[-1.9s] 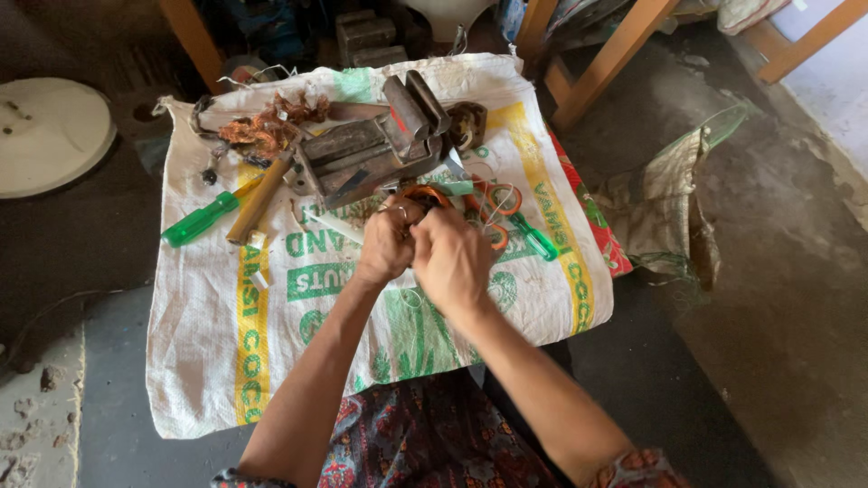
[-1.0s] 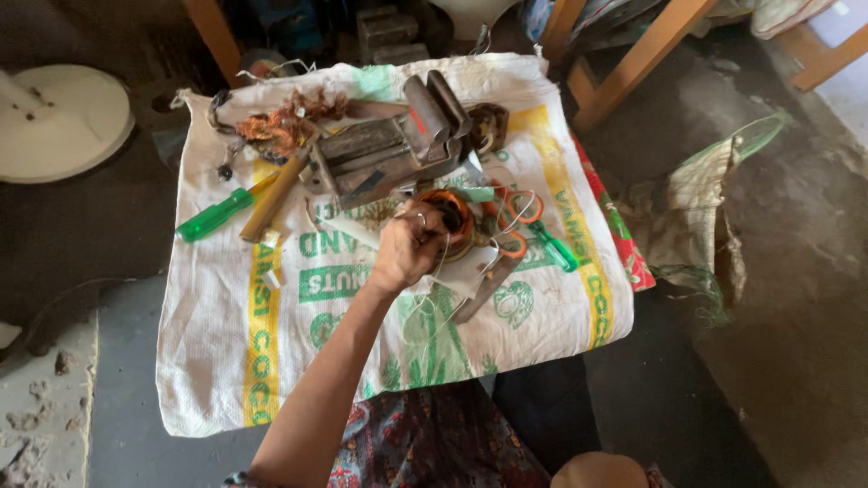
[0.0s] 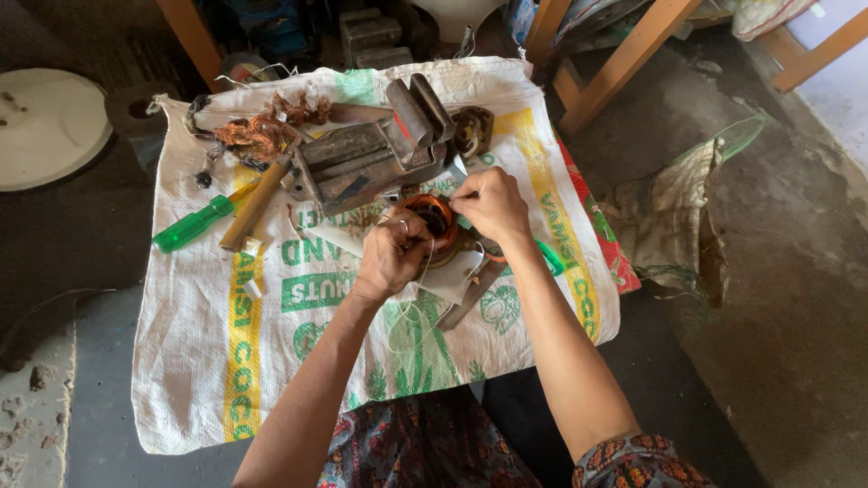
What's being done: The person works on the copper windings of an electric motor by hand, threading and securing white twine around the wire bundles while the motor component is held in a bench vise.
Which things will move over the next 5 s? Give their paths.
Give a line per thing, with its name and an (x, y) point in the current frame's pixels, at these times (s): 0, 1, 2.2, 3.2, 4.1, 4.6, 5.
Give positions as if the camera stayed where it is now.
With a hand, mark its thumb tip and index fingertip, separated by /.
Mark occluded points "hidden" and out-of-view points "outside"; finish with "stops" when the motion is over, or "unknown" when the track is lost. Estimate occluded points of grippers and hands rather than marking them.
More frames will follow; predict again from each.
green insulating paper strip: (462, 205) (461, 216) (462, 221) (468, 209) (491, 215) (489, 218) (487, 221)
right hand: (458, 204)/(459, 197) (460, 204)/(458, 197) (482, 210)/(476, 204) (466, 251)/(459, 236) (487, 223)/(501, 196) (502, 221)/(497, 203) (478, 232)/(496, 228)

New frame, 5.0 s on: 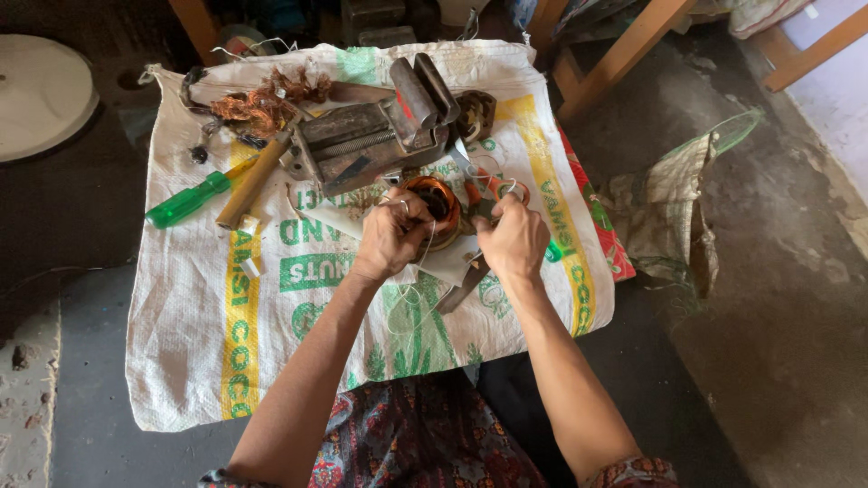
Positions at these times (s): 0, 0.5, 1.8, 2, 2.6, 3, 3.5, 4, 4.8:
green insulating paper strip: (486, 206) (487, 195) (462, 201) (461, 203) (459, 203) (459, 199) (460, 206) hidden hidden
right hand: (476, 217)/(494, 213) (488, 205)/(497, 198) (457, 187)/(466, 189) (459, 184)/(468, 188) (463, 180)/(468, 182) (458, 181)/(467, 186) (457, 189)/(463, 193) stops

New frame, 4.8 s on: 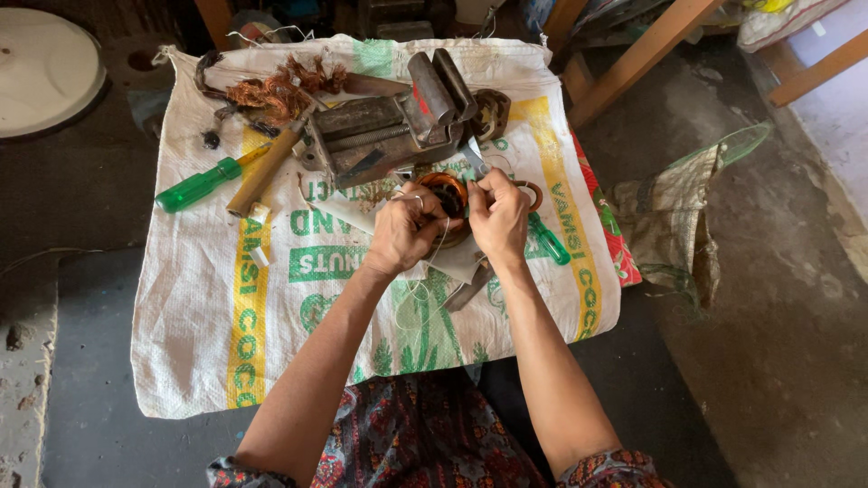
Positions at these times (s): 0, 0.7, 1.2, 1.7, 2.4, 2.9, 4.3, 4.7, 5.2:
right hand: (472, 182)/(480, 194) (477, 182)/(484, 195) (473, 184)/(481, 197) (474, 183)/(473, 183) (479, 191)/(471, 178) (476, 198)/(477, 181) (472, 203)/(475, 201) (464, 202)/(474, 195) (465, 206)/(475, 203)

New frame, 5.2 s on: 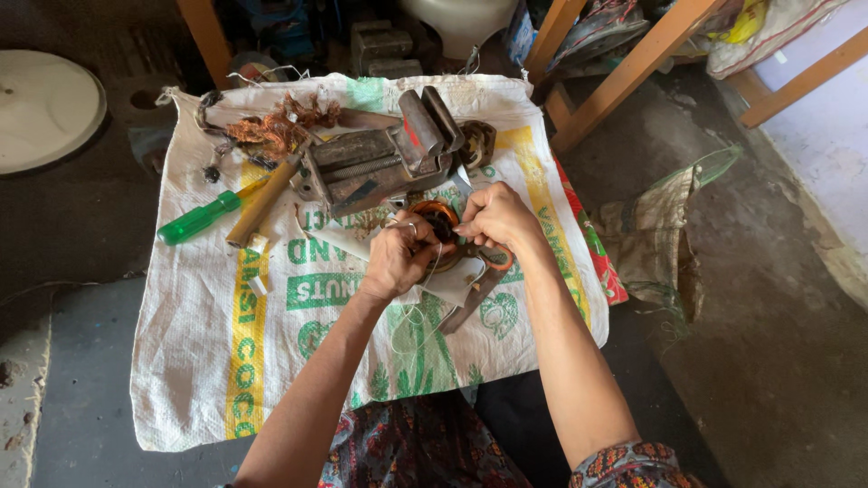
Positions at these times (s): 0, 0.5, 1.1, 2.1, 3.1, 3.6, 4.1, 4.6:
green insulating paper strip: (461, 233) (462, 232) (464, 230) (468, 232) (468, 231) (472, 223) (467, 216) (467, 215)
right hand: (458, 231)/(468, 229) (458, 215)/(461, 208) (457, 211)/(457, 209) (466, 229)/(454, 205) (468, 236)/(473, 229) (473, 228)/(481, 217) (473, 224)/(477, 217) (469, 226)/(474, 217)

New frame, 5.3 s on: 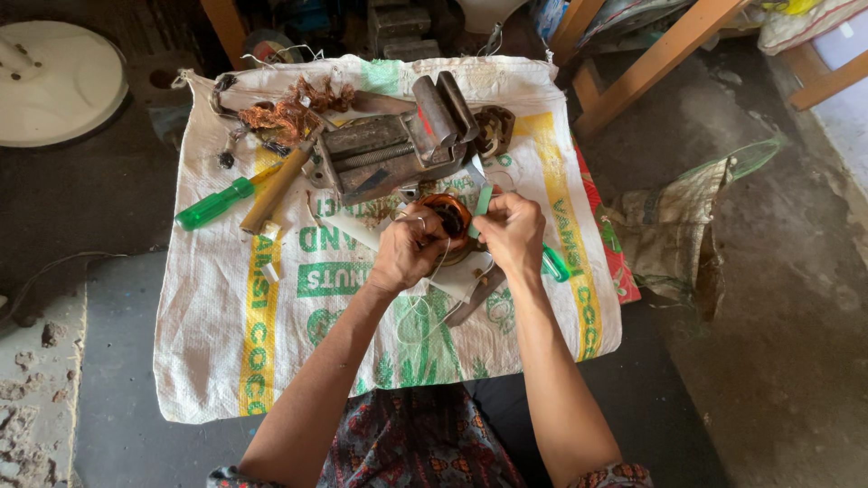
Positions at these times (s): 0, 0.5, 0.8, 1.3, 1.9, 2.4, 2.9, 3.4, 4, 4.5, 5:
green insulating paper strip: (480, 210) (477, 215) (470, 228) (471, 221) (468, 228) (468, 227) hidden hidden hidden hidden hidden
left hand: (452, 246)/(440, 240) (447, 246)/(441, 240) (450, 246)/(437, 239) (448, 244)/(438, 238) (448, 245)/(441, 236) (454, 245)/(442, 237) (455, 247)/(442, 242) (451, 248)/(461, 228) (456, 245)/(458, 227) (452, 247)/(458, 227) (448, 243)/(455, 238)
right hand: (479, 218)/(483, 211) (473, 221)/(482, 217) (471, 215)/(482, 212) (468, 213)/(473, 219) (462, 213)/(473, 217) (465, 220)/(459, 181) (464, 219)/(456, 198) (466, 222)/(458, 205) (471, 227)/(475, 223) (472, 227)/(472, 222) (469, 217)/(466, 211)

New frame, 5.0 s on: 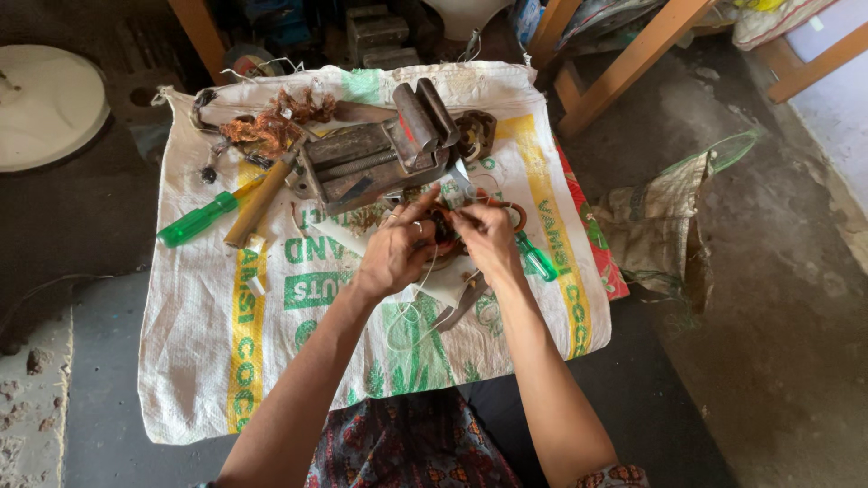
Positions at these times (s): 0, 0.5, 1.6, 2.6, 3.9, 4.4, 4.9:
green insulating paper strip: hidden (453, 230) (468, 216) (463, 210) (459, 212) (450, 203) (449, 205)
right hand: (454, 221)/(451, 216) (451, 223)/(447, 218) (472, 216)/(478, 203) (460, 228)/(468, 225) (454, 231)/(459, 228) (452, 207)/(455, 209) (457, 210)/(453, 202)

